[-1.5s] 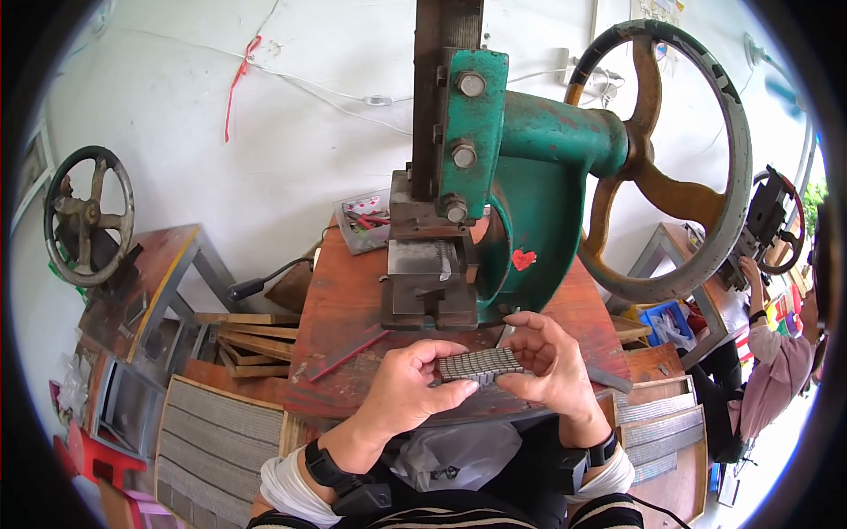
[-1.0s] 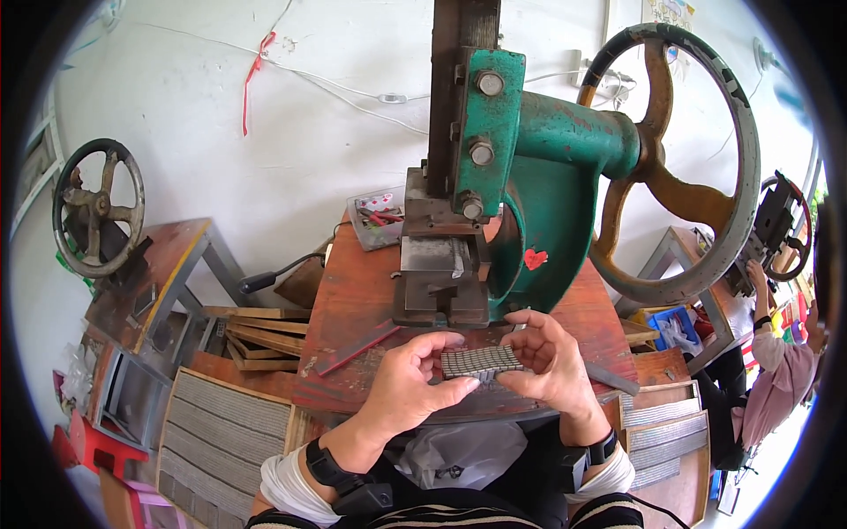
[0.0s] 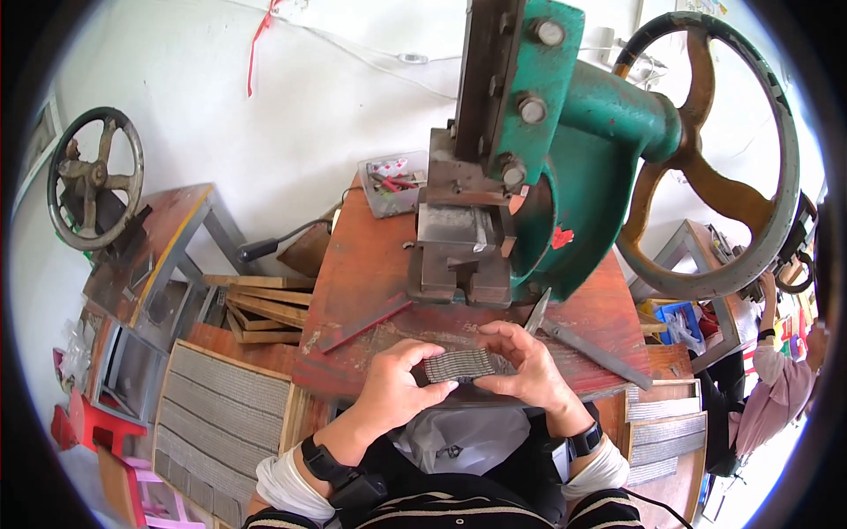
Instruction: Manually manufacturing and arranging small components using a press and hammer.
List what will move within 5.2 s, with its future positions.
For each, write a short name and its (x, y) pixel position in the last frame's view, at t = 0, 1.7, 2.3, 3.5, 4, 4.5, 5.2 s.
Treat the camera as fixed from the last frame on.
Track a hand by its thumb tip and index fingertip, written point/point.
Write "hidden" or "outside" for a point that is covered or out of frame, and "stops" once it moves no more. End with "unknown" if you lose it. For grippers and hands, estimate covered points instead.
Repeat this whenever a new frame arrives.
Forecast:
block of small metal strips: (466, 366) (449, 378) (458, 377) (455, 377) (463, 361) (412, 376) hidden
metal hammer with long dark handle: (582, 346) (473, 369) (488, 355) (612, 343) (599, 341) stops
left hand: (452, 386)/(442, 352) (451, 395)/(442, 364) (448, 397)/(437, 364) (451, 398)/(442, 359) (475, 376)/(458, 348) (375, 333)/(429, 365) (418, 461)/(412, 451)
right hand: (477, 387)/(483, 325) (485, 398)/(478, 362) (484, 393)/(479, 357) (598, 292)/(597, 291) (550, 378)/(551, 365) (545, 342)/(546, 330) (541, 344)/(540, 332)

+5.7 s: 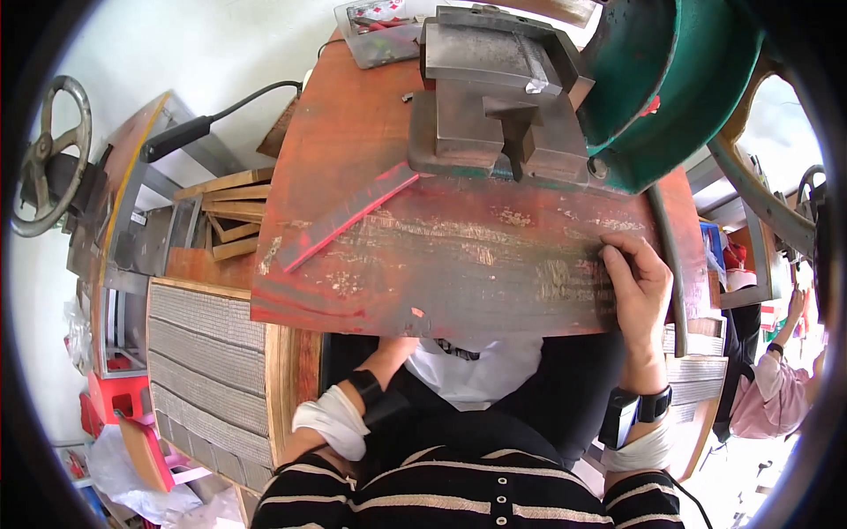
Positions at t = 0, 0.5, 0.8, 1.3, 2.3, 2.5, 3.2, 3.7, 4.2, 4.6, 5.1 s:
white plastic bag of metal pieces: (472, 369) (466, 369) (460, 369) (452, 364) (351, 381) stops
left hand: (419, 322)/(420, 312) (416, 326)/(413, 310) (410, 334)/(407, 326) (405, 375)/(404, 374) (253, 466)/(228, 451) (289, 487)/(258, 467) (291, 480)/(270, 475) (297, 483)/(275, 475) (291, 485)/(270, 478) (290, 487)/(267, 480) (295, 493)/(265, 480)
right hand: (604, 253)/(605, 240) (475, 389)/(472, 375) (476, 390)/(476, 388) (460, 411)/(459, 394) (362, 428)/(339, 418) (297, 459)/(286, 452) (282, 468)/(274, 468) (287, 472)/(273, 469) (287, 477)/(276, 472) stops

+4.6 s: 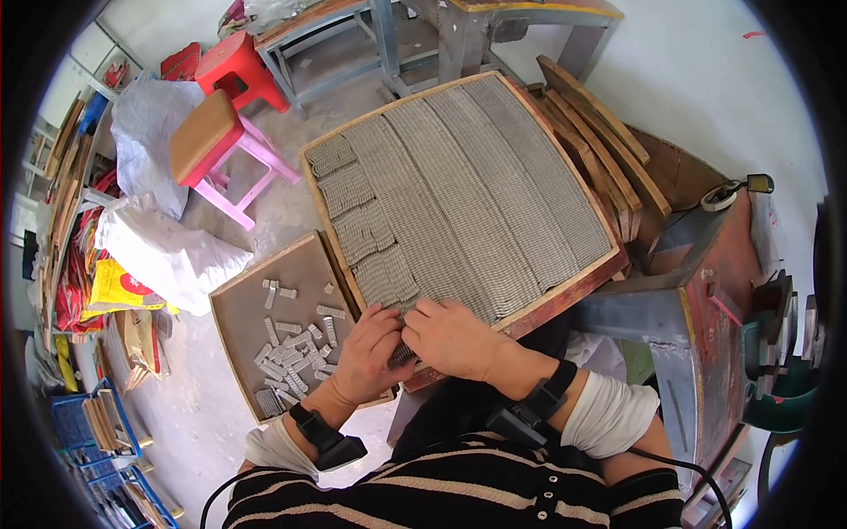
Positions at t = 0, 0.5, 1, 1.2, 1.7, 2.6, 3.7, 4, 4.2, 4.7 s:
stack of small metal strips: (402, 346) (397, 343) (385, 323) (384, 323) (392, 350) (393, 346) (731, 388) (725, 365) (721, 367) (717, 363)
left hand: (408, 359)/(404, 334) (404, 368)/(399, 329) (383, 351)/(381, 338) (378, 351)/(377, 341) (383, 361)/(400, 334) (384, 359)/(400, 335) (696, 385)/(712, 369) (691, 353)/(721, 329) (478, 292)/(485, 281) (388, 344)/(403, 331)
right hand: (420, 348)/(420, 339) (418, 345)/(416, 336) (404, 352)/(400, 341) (406, 354)/(400, 342) (418, 360)/(416, 351) (390, 369)/(408, 352) (696, 395)/(716, 375) (692, 386)/(721, 355) (706, 386)/(723, 360) (710, 380)/(725, 356)

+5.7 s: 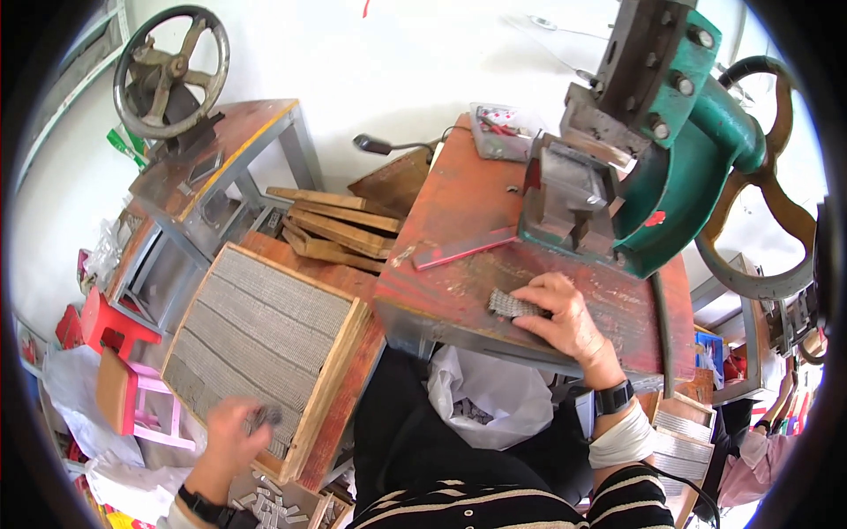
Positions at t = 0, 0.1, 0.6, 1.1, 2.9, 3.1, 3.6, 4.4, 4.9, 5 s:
stack of small metal strips: (513, 307) (515, 310) (530, 300) (522, 304) (566, 226) (587, 186) (589, 171) stops
small bundle of metal strips: (263, 418) (330, 346) (510, 306) (506, 310) (559, 234) (582, 191) (584, 176) stops
flat metal bar with red edge: (463, 247) (463, 247) (463, 247) (463, 247) hidden hidden (481, 247) (577, 180) (542, 178) (550, 187)
left hand: (272, 424)/(266, 408) (334, 363)/(328, 343) (510, 335)/(516, 286) (499, 330)/(515, 287) (551, 250)/(546, 199) (574, 204)/(573, 170) (456, 277)/(452, 242) (566, 191)/(528, 167) (529, 190)/(490, 174) (534, 201)/(501, 180)
right hand: (519, 324)/(518, 295) (518, 330)/(516, 301) (518, 333)/(533, 265) (526, 302)/(531, 283) (574, 262)/(591, 219) (585, 220)/(601, 195) (602, 193)/(605, 193) (629, 229)/(629, 222) (602, 213)/(602, 212) (606, 209)/(605, 205)

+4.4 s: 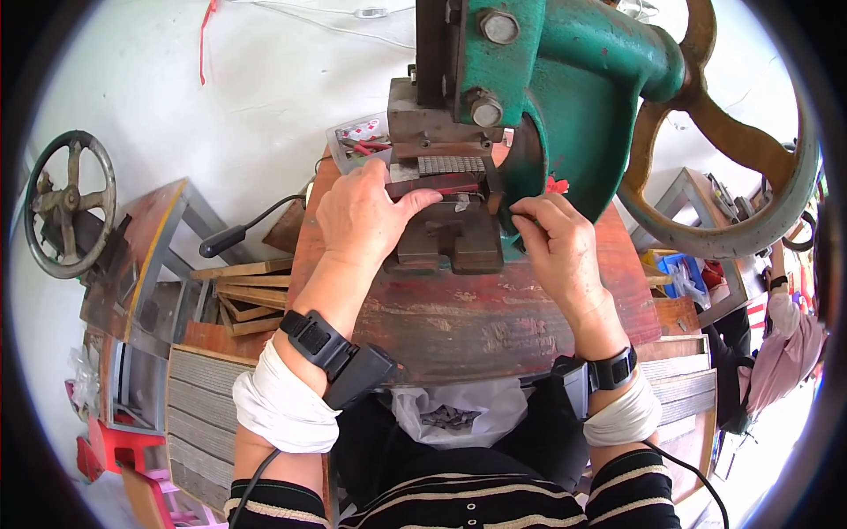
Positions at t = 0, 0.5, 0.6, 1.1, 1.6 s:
flat metal bar with red edge: (434, 186) (387, 206) (400, 213) (442, 189) (447, 186)
left hand: (432, 197)/(380, 188) (384, 218)/(340, 215) (395, 227)/(352, 217) (439, 198)/(400, 180) (446, 189)/(414, 169)
right hand: (520, 218)/(517, 210) (487, 204)/(487, 203) (490, 197)/(487, 194) (507, 197)/(498, 182) (519, 248)/(516, 238)

